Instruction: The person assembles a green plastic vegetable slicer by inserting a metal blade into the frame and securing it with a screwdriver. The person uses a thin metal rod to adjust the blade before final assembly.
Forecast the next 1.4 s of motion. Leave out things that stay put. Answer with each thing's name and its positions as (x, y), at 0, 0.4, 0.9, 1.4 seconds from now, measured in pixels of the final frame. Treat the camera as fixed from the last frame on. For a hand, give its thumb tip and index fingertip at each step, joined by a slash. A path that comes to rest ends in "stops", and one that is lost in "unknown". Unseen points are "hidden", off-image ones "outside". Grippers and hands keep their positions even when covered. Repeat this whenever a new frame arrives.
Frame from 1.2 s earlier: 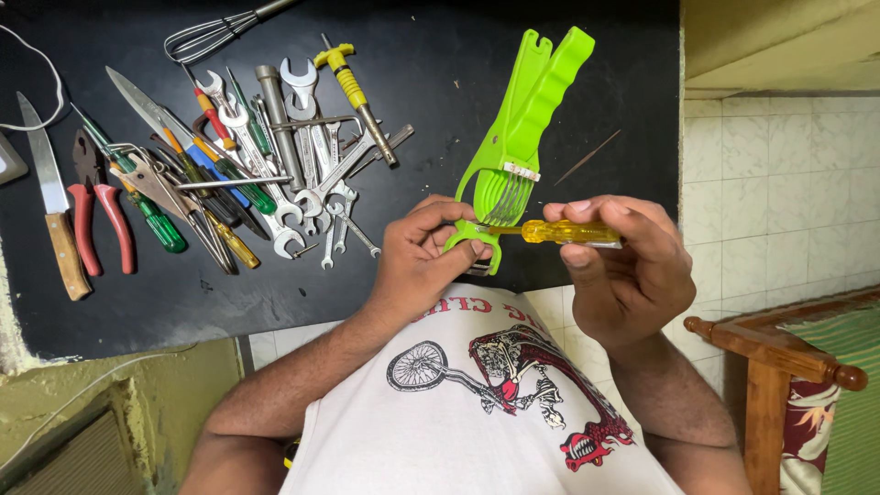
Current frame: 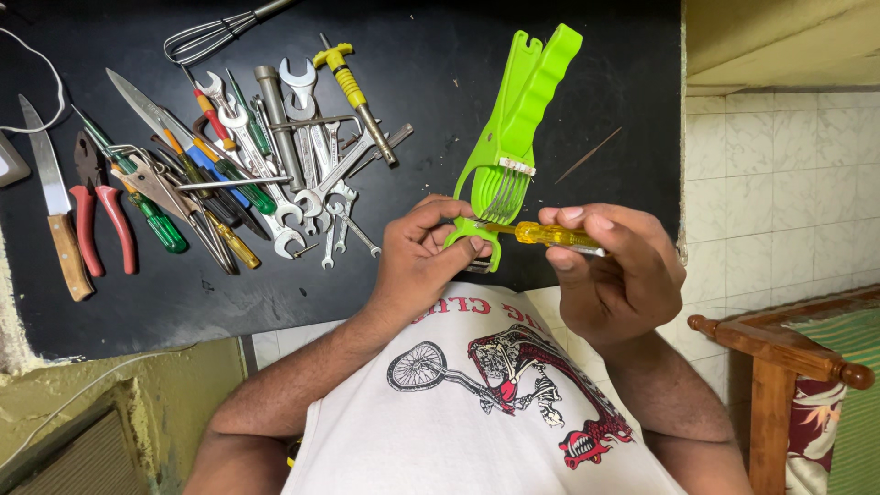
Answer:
right hand: (557, 246)/(589, 216) (550, 243)/(585, 214) (556, 252)/(579, 217) (541, 255)/(564, 226)

